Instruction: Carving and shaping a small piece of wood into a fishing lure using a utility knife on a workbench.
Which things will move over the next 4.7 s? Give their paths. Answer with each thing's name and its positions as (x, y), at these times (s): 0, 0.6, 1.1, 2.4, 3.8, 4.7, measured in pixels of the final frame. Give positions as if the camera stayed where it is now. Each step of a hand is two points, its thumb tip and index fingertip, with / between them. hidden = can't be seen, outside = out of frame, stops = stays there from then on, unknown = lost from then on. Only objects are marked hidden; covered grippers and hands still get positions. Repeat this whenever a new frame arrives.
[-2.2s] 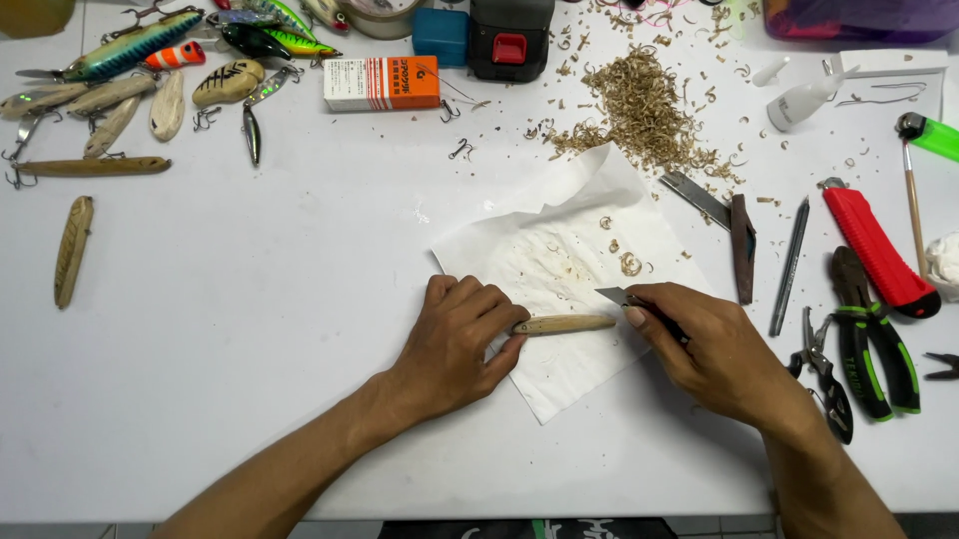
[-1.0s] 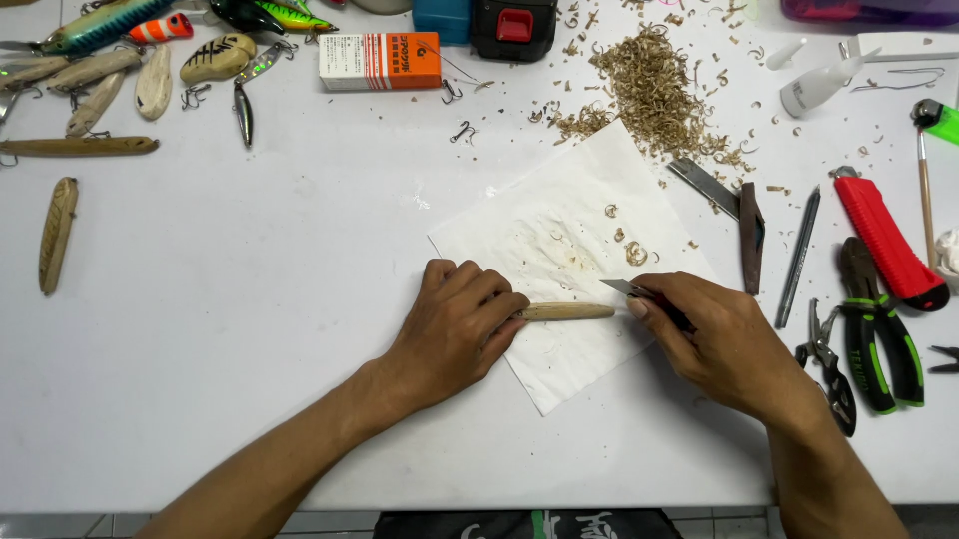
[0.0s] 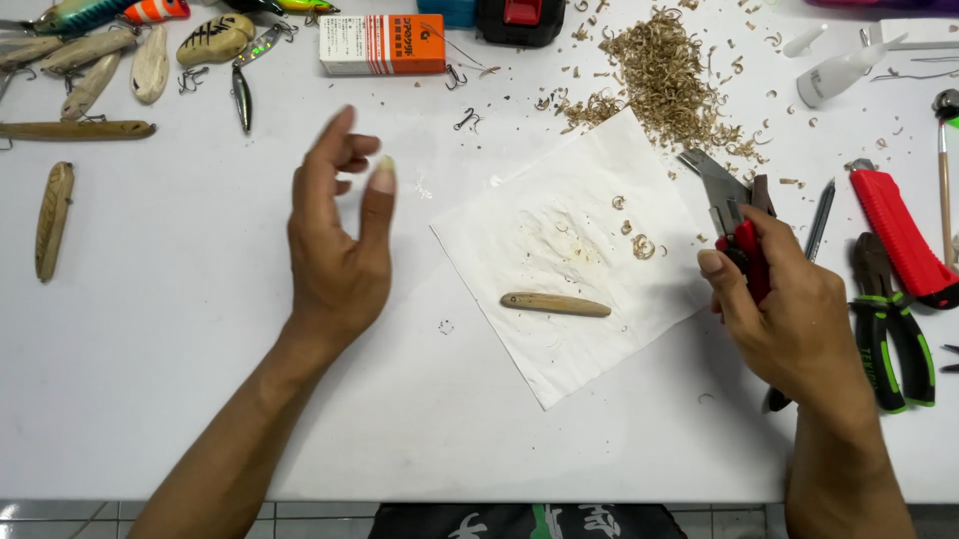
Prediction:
tapered wooden lure blank: (556, 304) (556, 304) (556, 304) (581, 303) (566, 312) (562, 313)
red utility knife with metal tip: (751, 258) (710, 285) (712, 279) (700, 308) (699, 313) (643, 345)
left hand: (382, 176)/(348, 115) (431, 207)/(391, 142) (435, 219)/(410, 159) (563, 309)/(556, 294) (537, 246)/(611, 335) (628, 406)/(592, 341)
right hand: (708, 259)/(735, 215) (660, 288)/(690, 248) (666, 286)/(694, 233) (654, 298)/(640, 273) (709, 280)/(646, 284) (596, 343)/(610, 318)

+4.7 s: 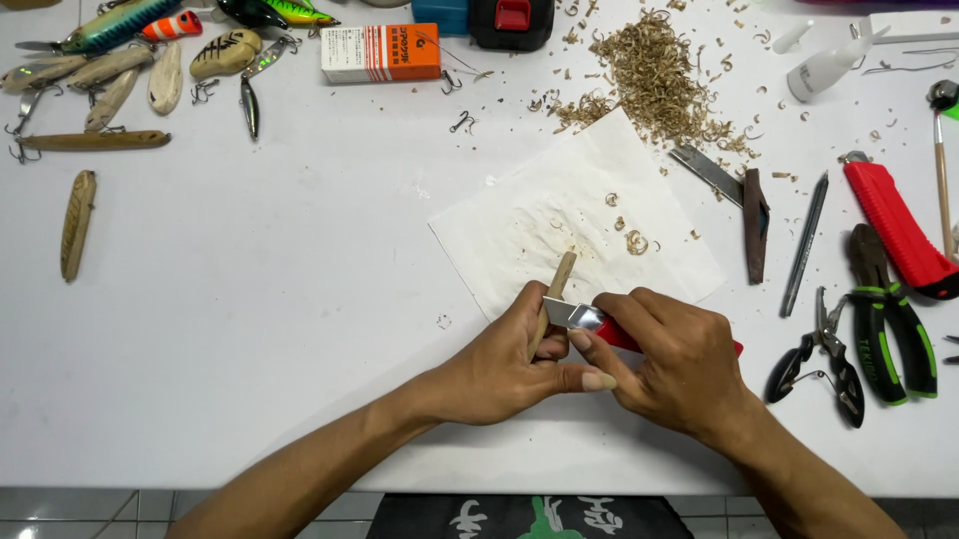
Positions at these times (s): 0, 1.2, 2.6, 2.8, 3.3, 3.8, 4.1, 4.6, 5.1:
red utility knife with metal tip: (629, 332) (620, 329) (621, 327) (621, 326) (631, 314) (681, 279) (667, 305) (624, 330) (619, 329)
left hand: (608, 387)/(576, 327) (577, 346)/(554, 324) (576, 343)/(545, 332) (575, 337)/(546, 330) (590, 334)/(552, 341) (541, 331)/(544, 334) (586, 371)/(559, 329) (588, 341)/(562, 324) (593, 335)/(556, 324)
right hand: (583, 331)/(598, 308) (578, 326)/(591, 306) (578, 320)/(594, 302) (577, 317)/(592, 300) (591, 301)/(610, 287) (659, 252)/(641, 270) (627, 286)/(626, 284) (582, 327)/(596, 304) (577, 322)/(590, 301)

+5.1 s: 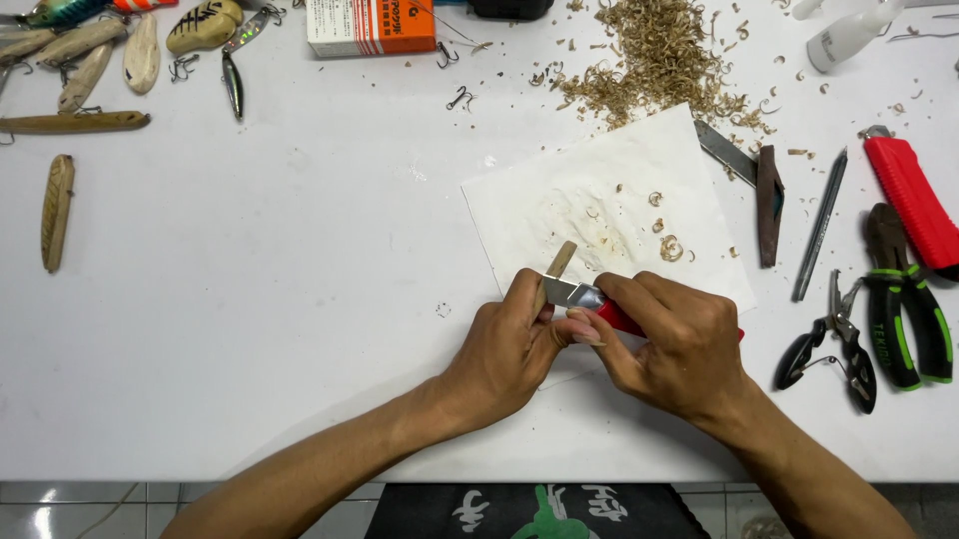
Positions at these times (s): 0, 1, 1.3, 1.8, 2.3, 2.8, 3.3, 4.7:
tapered wooden lure blank: (542, 289) (538, 289) (538, 287) (559, 289) (555, 293) (563, 326) (556, 305) (542, 304)
red utility knife with metal tip: (626, 317) (626, 310) (627, 310) (677, 279) (674, 275) (676, 287) (675, 287) (627, 316)
left hand: (600, 325)/(561, 313) (576, 311)/(539, 318) (578, 308)/(536, 319) (621, 352)/(560, 328) (458, 225)/(568, 317) (491, 231)/(600, 343) (574, 294)/(573, 322) (580, 324)/(556, 322)
right hand: (582, 311)/(596, 289) (582, 297)/(597, 282) (583, 294)/(597, 279) (637, 255)/(645, 259) (686, 240)/(638, 266) (616, 280)/(610, 289) (647, 283)/(609, 264) (567, 314)/(602, 294)

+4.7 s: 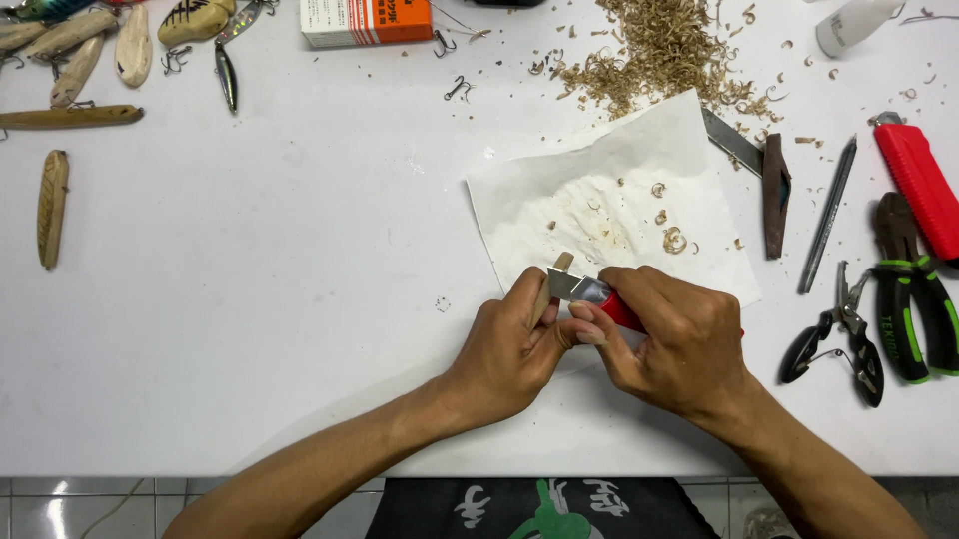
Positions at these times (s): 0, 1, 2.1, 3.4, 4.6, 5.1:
tapered wooden lure blank: (542, 299) (544, 286) (540, 295) (540, 280) (544, 289) (542, 289)
left hand: (581, 320)/(557, 319) (621, 361)/(565, 312) (589, 325)/(545, 321) (608, 369)/(557, 304) (600, 335)/(557, 311) (596, 335)/(559, 309)
right hand: (568, 311)/(603, 290) (585, 302)/(605, 281) (580, 300)/(600, 278) (575, 310)/(596, 284) (585, 301)/(599, 279) (579, 308)/(595, 283)

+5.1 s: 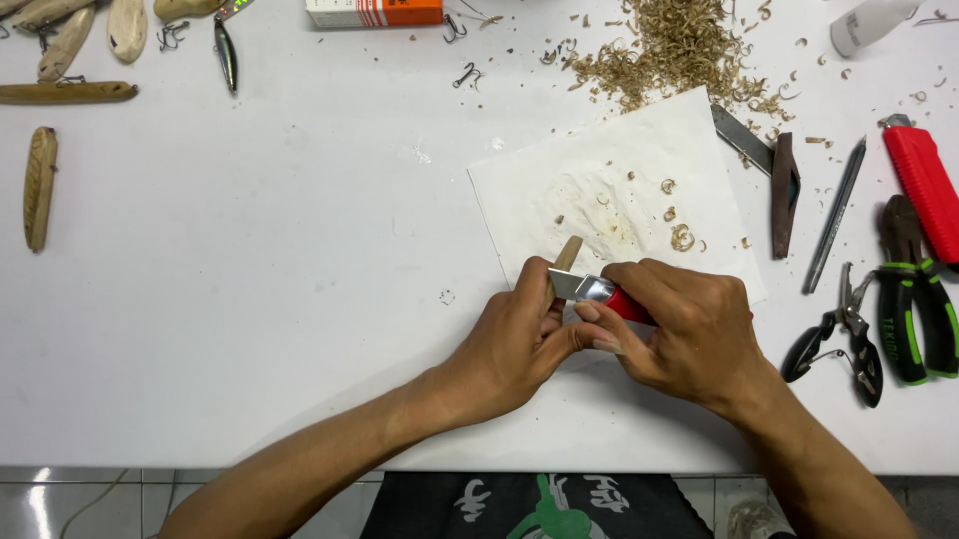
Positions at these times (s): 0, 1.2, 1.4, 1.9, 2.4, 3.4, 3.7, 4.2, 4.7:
left hand: (606, 332)/(568, 305) (636, 337)/(584, 299) (628, 341)/(586, 305) (598, 327)/(574, 308) (600, 318)/(563, 304) (599, 311)/(554, 310) (601, 308)/(596, 281) (603, 311)/(590, 288) (586, 313)/(566, 302)

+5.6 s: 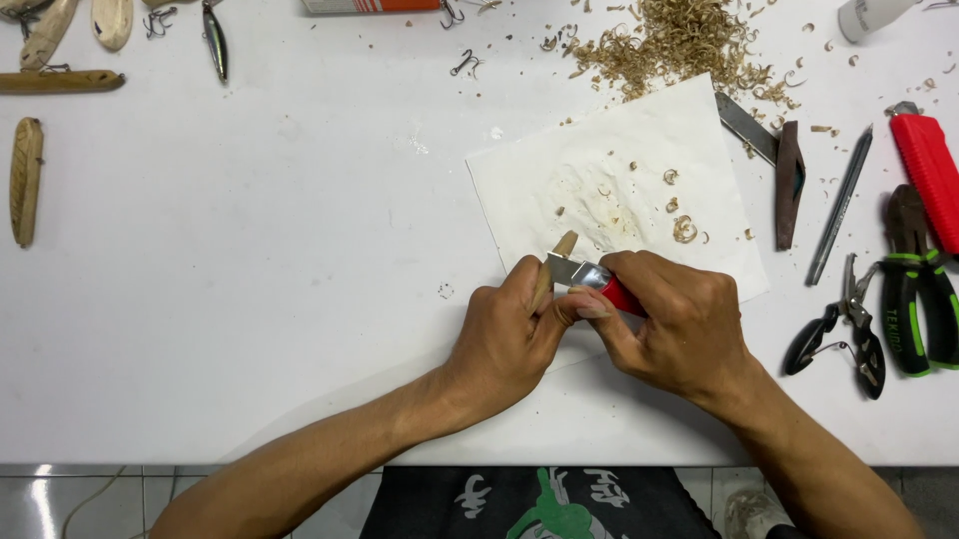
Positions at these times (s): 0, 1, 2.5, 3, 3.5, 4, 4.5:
tapered wooden lure blank: (545, 277) (554, 284) (570, 248) (568, 245) (550, 258) (559, 279) (547, 240)
red utility knife with metal tip: (626, 295) (689, 257) (698, 262) (690, 262) (678, 249) (677, 247) (630, 281)
left hand: (578, 298)/(544, 313) (499, 238)/(540, 320) (415, 156)/(585, 235) (411, 156)/(582, 235) (491, 195)/(576, 245) (545, 272)/(584, 282) (534, 290)/(574, 250)
right hand: (580, 291)/(600, 274) (660, 231)/(649, 257) (666, 221)/(626, 235) (644, 228)/(616, 234) (613, 233)/(599, 229) (628, 228)/(601, 225) (590, 279)/(593, 253)

